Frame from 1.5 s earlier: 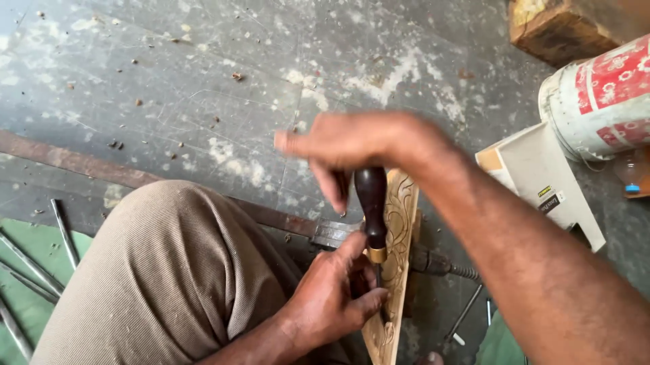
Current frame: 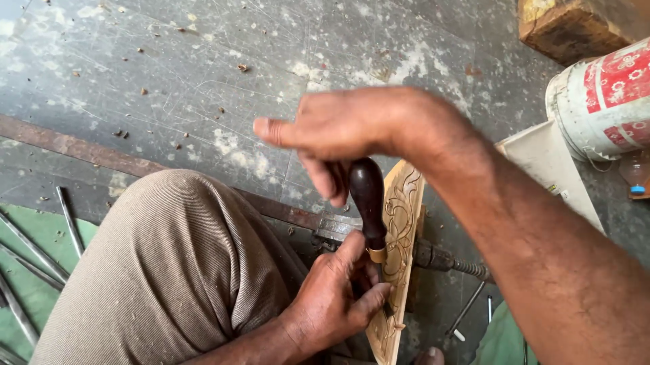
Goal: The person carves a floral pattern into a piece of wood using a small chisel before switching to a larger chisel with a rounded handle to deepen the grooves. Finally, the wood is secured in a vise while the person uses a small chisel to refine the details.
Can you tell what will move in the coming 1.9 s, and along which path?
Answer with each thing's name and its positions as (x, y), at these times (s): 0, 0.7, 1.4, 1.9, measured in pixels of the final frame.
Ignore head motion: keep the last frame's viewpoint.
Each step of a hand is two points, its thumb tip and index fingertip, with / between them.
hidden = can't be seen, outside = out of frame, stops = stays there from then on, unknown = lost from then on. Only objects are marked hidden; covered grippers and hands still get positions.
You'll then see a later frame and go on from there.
chisel with dark rounded wooden handle: (376, 241) (377, 240) (385, 240) (403, 259)
left hand: (386, 288)/(370, 265) (384, 293)/(382, 249) (383, 298)/(376, 260) (355, 304)/(374, 289)
right hand: (260, 132)/(324, 189) (284, 135)/(333, 184) (303, 138)/(352, 190) (388, 247)/(421, 248)

